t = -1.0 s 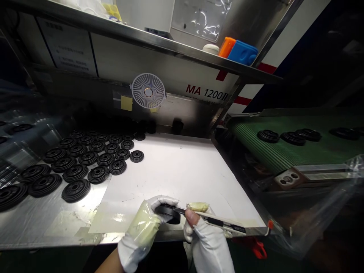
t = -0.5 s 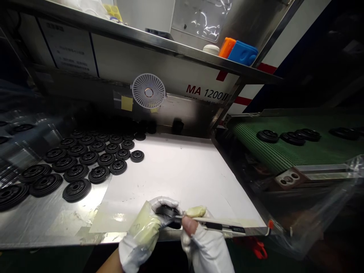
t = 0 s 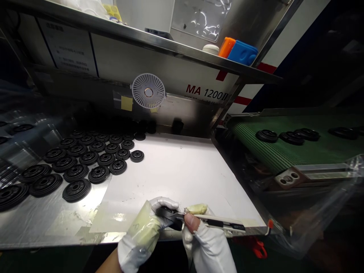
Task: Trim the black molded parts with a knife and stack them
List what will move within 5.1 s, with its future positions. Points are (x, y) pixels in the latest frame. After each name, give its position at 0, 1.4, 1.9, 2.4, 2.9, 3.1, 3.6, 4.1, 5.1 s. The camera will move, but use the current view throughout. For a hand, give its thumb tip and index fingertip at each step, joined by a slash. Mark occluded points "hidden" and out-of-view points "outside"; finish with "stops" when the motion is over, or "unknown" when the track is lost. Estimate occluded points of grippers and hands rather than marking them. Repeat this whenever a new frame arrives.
utility knife: (209, 221) (214, 231) (211, 213) (252, 144) (251, 160) (220, 191) (188, 219) (167, 203) (166, 223)
black molded disc: (169, 217) (168, 215) (168, 224) (162, 208) (152, 200) (141, 198) (135, 158) stops
black molded disc: (266, 136) (266, 136) (266, 136) (245, 159) (223, 184) (215, 192) (190, 260) (172, 254) (141, 243)
black molded disc: (137, 155) (137, 155) (137, 155) (137, 155) (137, 155) (137, 155) (139, 148) stops
left hand: (174, 218)/(173, 205) (173, 215)/(172, 204) (178, 232)/(184, 218) (165, 205)/(164, 197) (152, 206)/(164, 195) (146, 207)/(155, 192) (150, 162)/(151, 158) unknown
right hand: (188, 210)/(189, 219) (186, 214)/(188, 220) (188, 216)/(192, 233) (250, 132)/(253, 137) (243, 154)/(238, 150) (209, 175)/(209, 174) (179, 201)/(183, 198) (175, 201)/(171, 187) (169, 225)/(166, 232)

